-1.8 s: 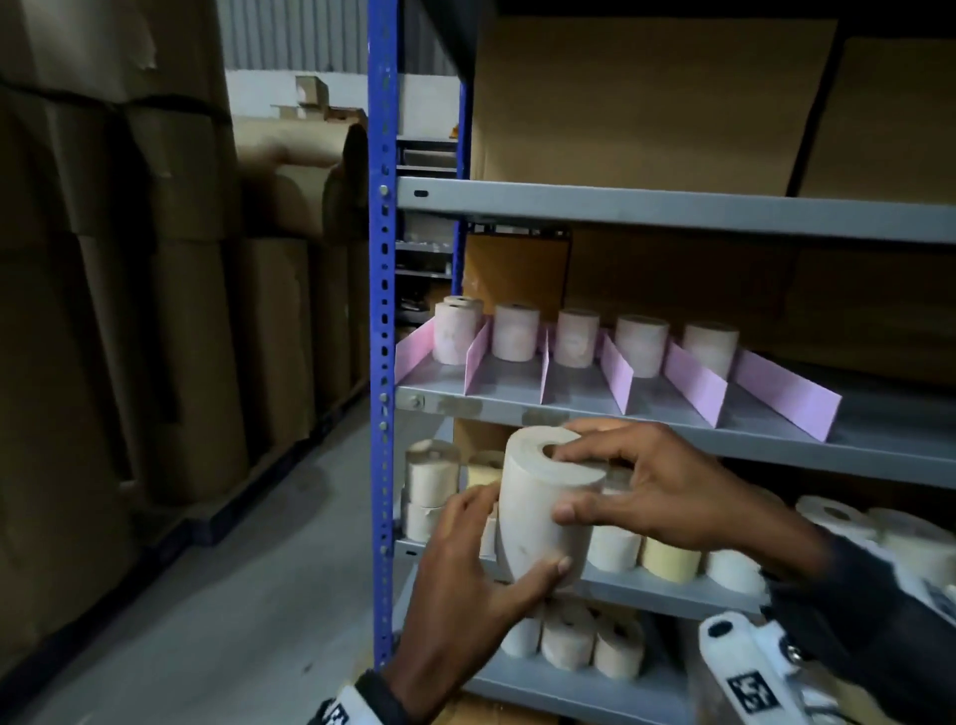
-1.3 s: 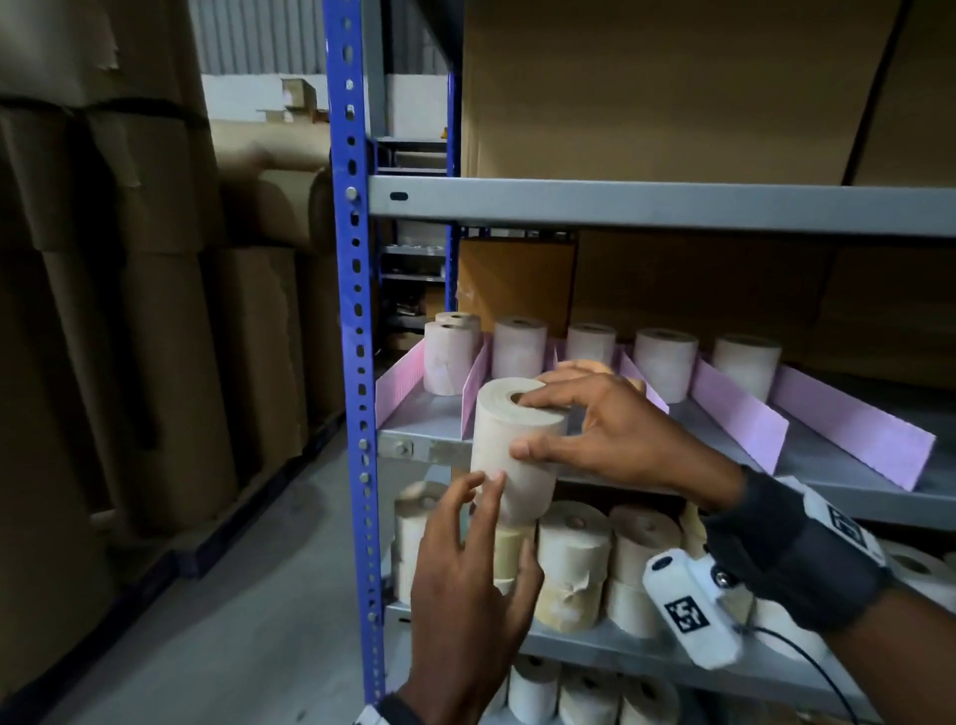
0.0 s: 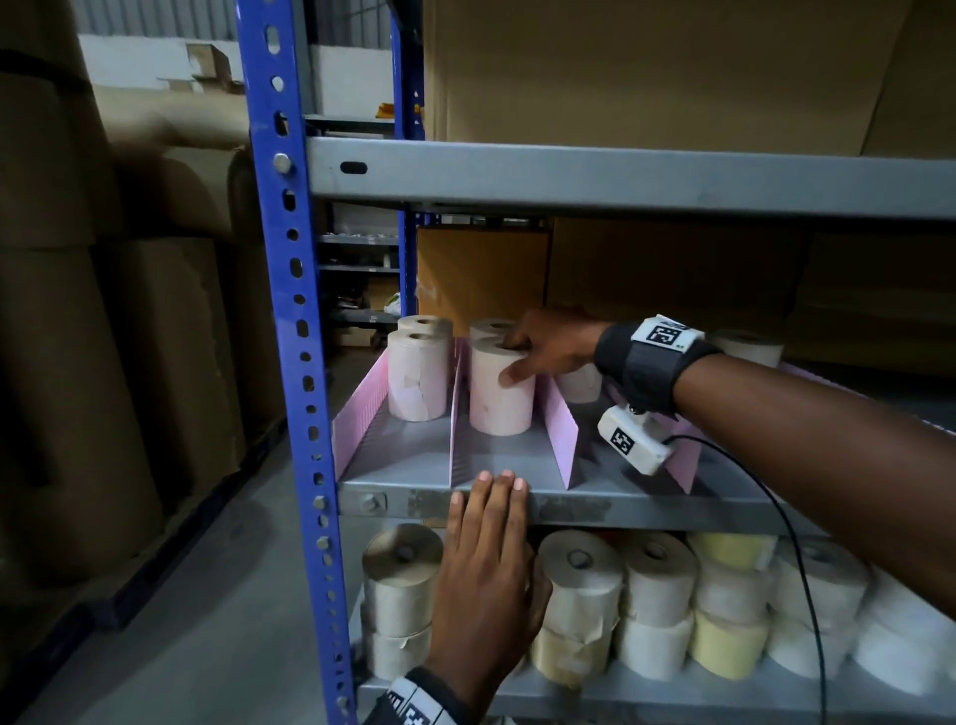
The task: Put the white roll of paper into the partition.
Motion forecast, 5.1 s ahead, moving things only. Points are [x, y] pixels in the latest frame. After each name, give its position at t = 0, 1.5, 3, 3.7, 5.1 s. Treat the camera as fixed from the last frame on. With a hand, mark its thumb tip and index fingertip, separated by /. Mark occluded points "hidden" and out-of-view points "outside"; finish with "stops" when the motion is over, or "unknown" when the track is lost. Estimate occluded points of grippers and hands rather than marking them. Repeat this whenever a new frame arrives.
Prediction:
left hand: [532, 572]/[513, 495] [670, 682]/[652, 588] outside outside outside
right hand: [500, 380]/[522, 372] [871, 651]/[833, 568] outside outside outside

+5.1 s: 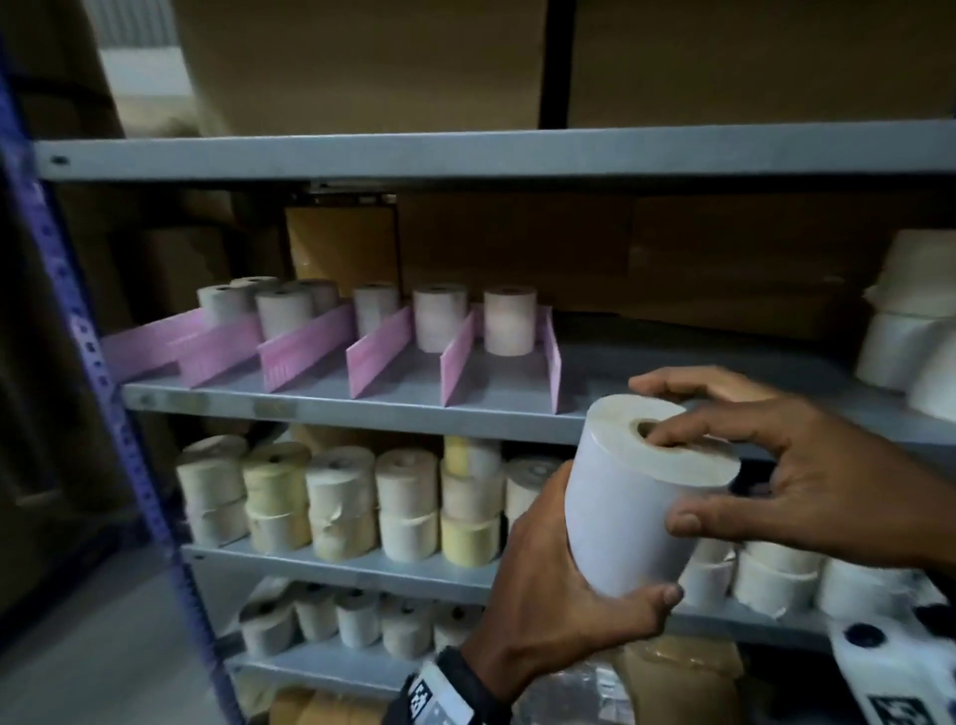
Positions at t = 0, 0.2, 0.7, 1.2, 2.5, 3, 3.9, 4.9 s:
bluish-white paper roll: [642, 498] [480, 572] [274, 531] [259, 406] [337, 329] [352, 328] stops
left hand: [662, 574]/[595, 450] [511, 653]/[451, 501] [294, 596]/[249, 483] [266, 500]/[223, 435] [313, 461]/[313, 405] [311, 460]/[316, 408] [341, 535]/[355, 459] [936, 446]/[910, 393]
right hand: [678, 539]/[632, 451] [474, 626]/[451, 532] [232, 545]/[231, 489] [217, 400]/[236, 370] [328, 321]/[348, 312] [343, 318]/[366, 311] [410, 444]/[446, 423] outside

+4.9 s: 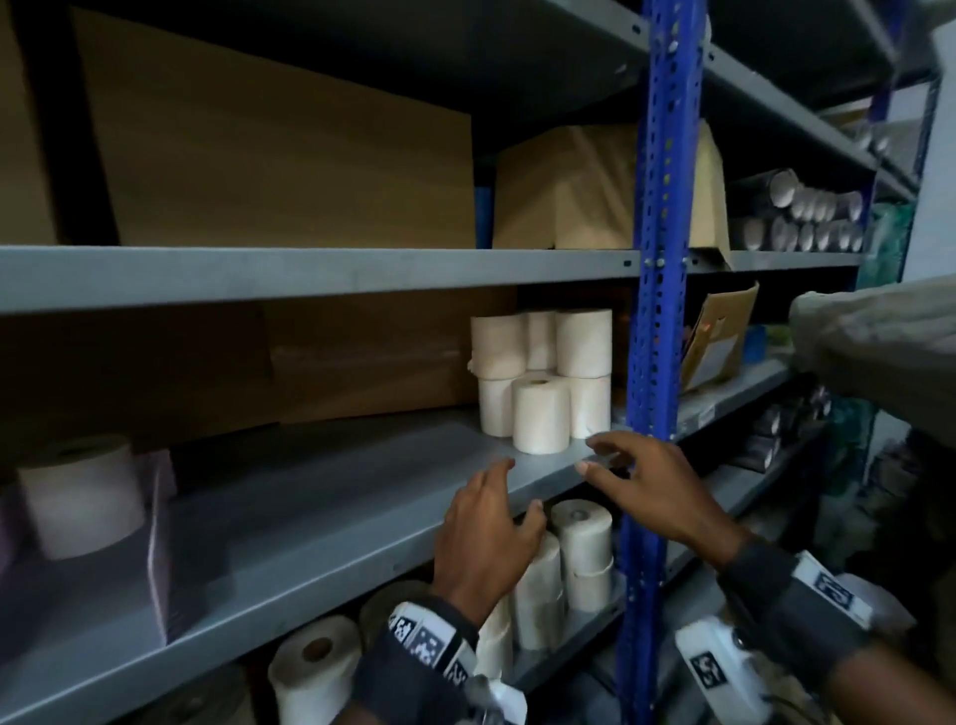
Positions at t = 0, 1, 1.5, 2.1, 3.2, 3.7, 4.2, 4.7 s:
off-white paper roll: [541, 414] [542, 411] [559, 397] [521, 641] hidden outside outside outside
left hand: [539, 495]/[514, 453] [562, 427]/[522, 412] [598, 428]/[545, 392] [584, 705]/[482, 599] unknown
right hand: [578, 469]/[583, 443] [541, 397]/[538, 386] [569, 379]/[552, 358] [573, 667]/[494, 560] unknown

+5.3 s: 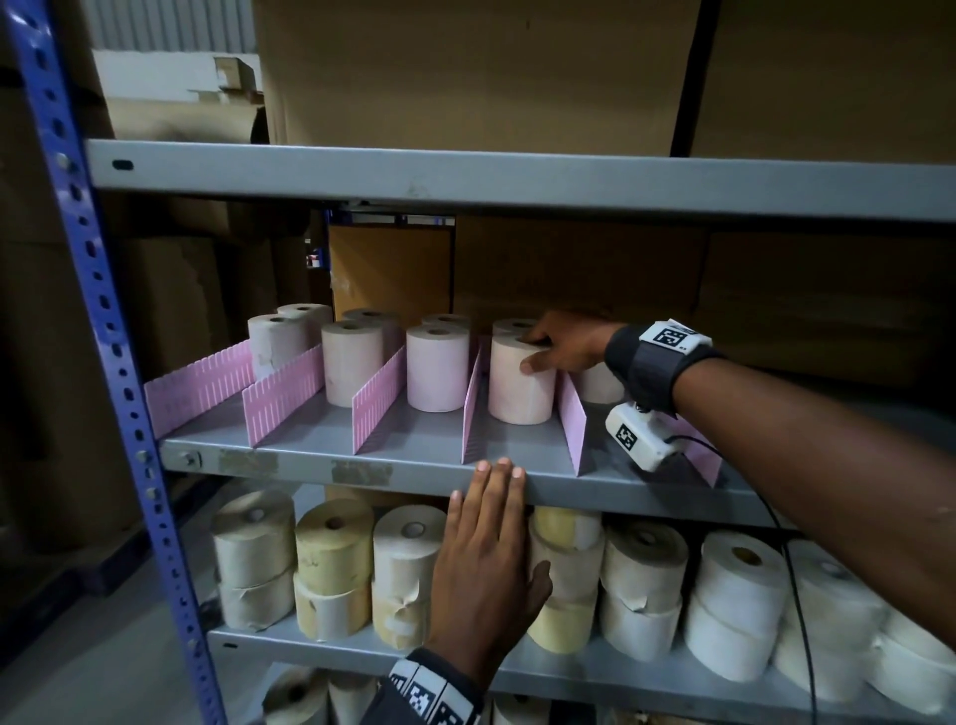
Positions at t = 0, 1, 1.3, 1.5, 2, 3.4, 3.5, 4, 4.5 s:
left hand: [546, 576]/[516, 477] [747, 724]/[731, 638] outside outside outside outside outside outside outside
right hand: [523, 367]/[534, 362] [942, 685]/[922, 616] outside outside outside outside outside outside outside

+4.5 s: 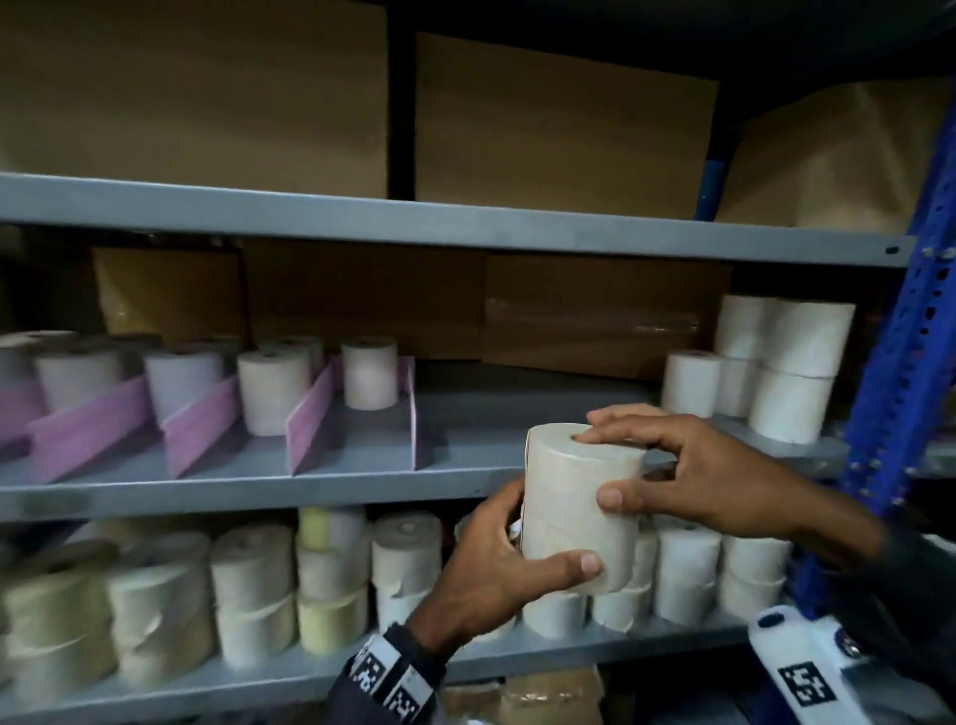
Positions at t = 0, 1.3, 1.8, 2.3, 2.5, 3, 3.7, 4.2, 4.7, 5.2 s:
cream paper roll: [580, 508] [349, 441] [354, 416] [363, 396] [366, 395] [365, 394] [371, 388] stops
left hand: [589, 560]/[567, 478] [387, 601]/[361, 516] [375, 543]/[351, 474] [366, 549]/[350, 480] [370, 544]/[349, 481] [368, 569]/[351, 484] [448, 614]/[456, 553] [697, 530]/[699, 496] [682, 392]/[675, 391] [675, 389]/[667, 391]
right hand: [609, 504]/[575, 440] [323, 438]/[340, 398] [353, 404]/[346, 385] [365, 386]/[363, 365] [372, 386]/[364, 364] [375, 384]/[366, 358] [565, 525]/[578, 494] [772, 513]/[776, 490] [728, 389]/[737, 373] [687, 366]/[699, 351]

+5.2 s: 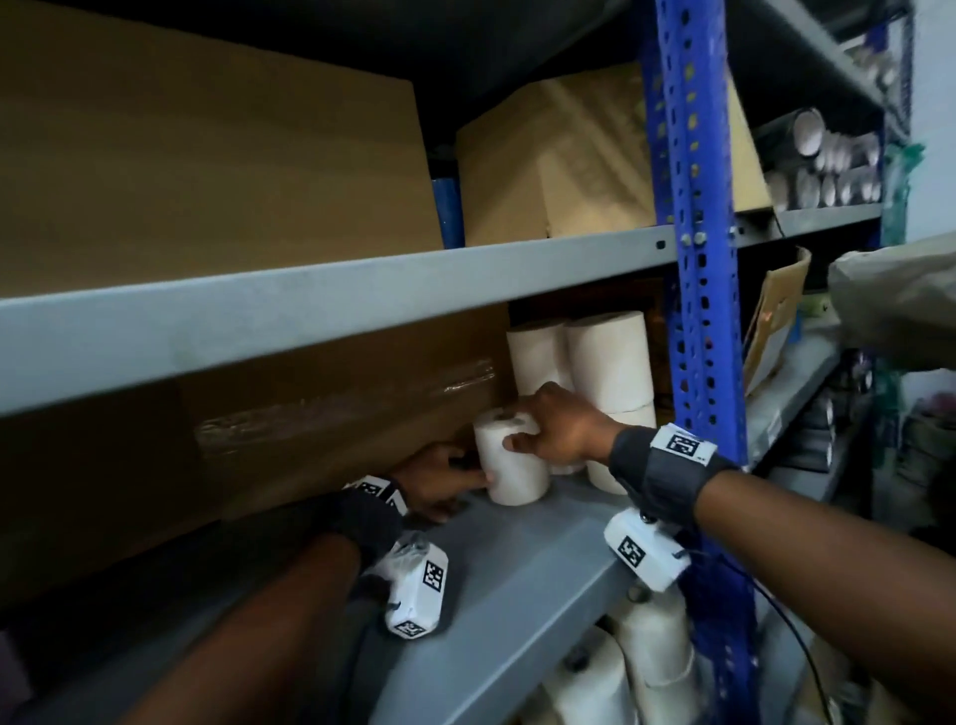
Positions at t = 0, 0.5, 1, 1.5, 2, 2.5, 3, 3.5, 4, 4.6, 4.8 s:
white paper roll: [511, 456] [520, 455] [619, 492] hidden hidden hidden hidden hidden hidden hidden hidden
left hand: [499, 474]/[490, 474] [520, 479]/[509, 450] [653, 551]/[626, 482] unknown
right hand: [502, 440]/[507, 409] [522, 449]/[516, 417] [663, 483]/[619, 426] unknown

